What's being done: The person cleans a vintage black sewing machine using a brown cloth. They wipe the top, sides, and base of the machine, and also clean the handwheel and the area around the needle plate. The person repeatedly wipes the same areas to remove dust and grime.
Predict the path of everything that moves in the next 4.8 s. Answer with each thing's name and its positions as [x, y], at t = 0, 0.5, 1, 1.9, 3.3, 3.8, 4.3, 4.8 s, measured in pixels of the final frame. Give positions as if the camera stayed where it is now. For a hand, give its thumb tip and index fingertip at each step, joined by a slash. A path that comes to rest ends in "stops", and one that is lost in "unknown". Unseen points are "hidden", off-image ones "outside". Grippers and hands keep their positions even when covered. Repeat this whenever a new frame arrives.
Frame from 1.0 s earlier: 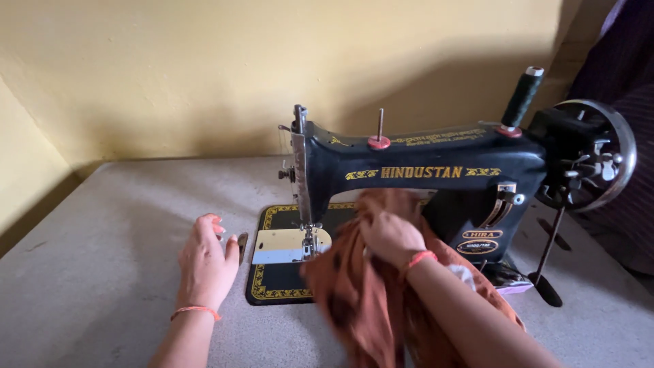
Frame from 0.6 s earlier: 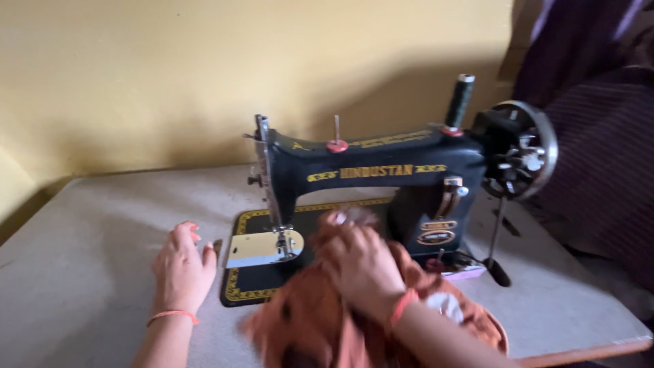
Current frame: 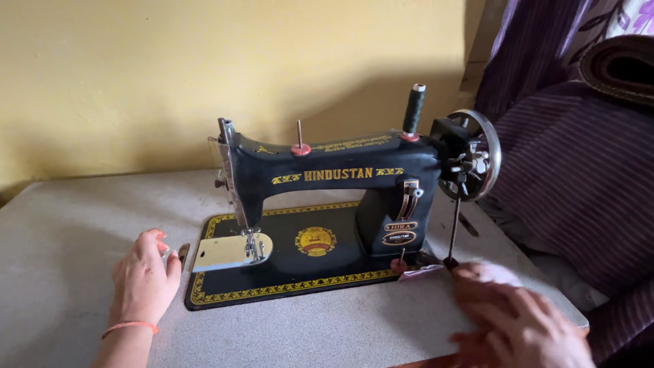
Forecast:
brown cloth: [488, 317] [438, 315] [444, 317] [462, 320] [500, 297] [505, 297] [490, 295] [485, 297]
right hand: [481, 325]/[472, 301] [406, 272]/[401, 244] [418, 254]/[427, 268] [425, 262]/[413, 259] [455, 222]/[452, 211] [457, 212]/[459, 204] [437, 222]/[433, 217] [438, 234]/[432, 226]

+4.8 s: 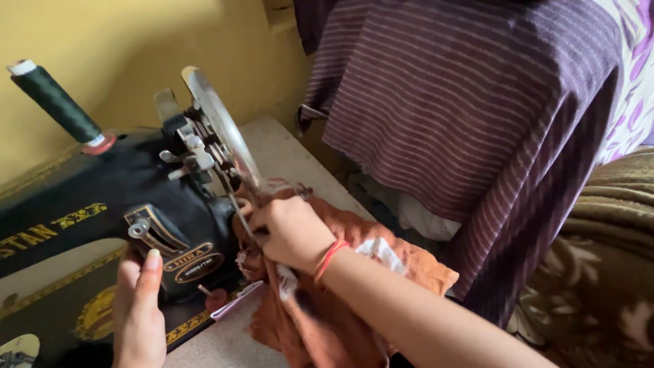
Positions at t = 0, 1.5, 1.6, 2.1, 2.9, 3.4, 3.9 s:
brown cloth: [332, 291] [328, 288] [329, 290] [328, 290] [347, 295] [350, 281] [322, 246]
left hand: [151, 259]/[153, 241] [151, 263]/[154, 240] [150, 262]/[154, 240] [149, 263]/[150, 238] [149, 264]/[137, 233] [174, 296]/[130, 279] [399, 286]/[374, 210]
right hand: [258, 237]/[250, 230] [238, 226]/[221, 212] [235, 217]/[227, 205] [227, 209]/[218, 195] [298, 233]/[263, 216] [369, 190]/[349, 174] [346, 191]/[325, 189]

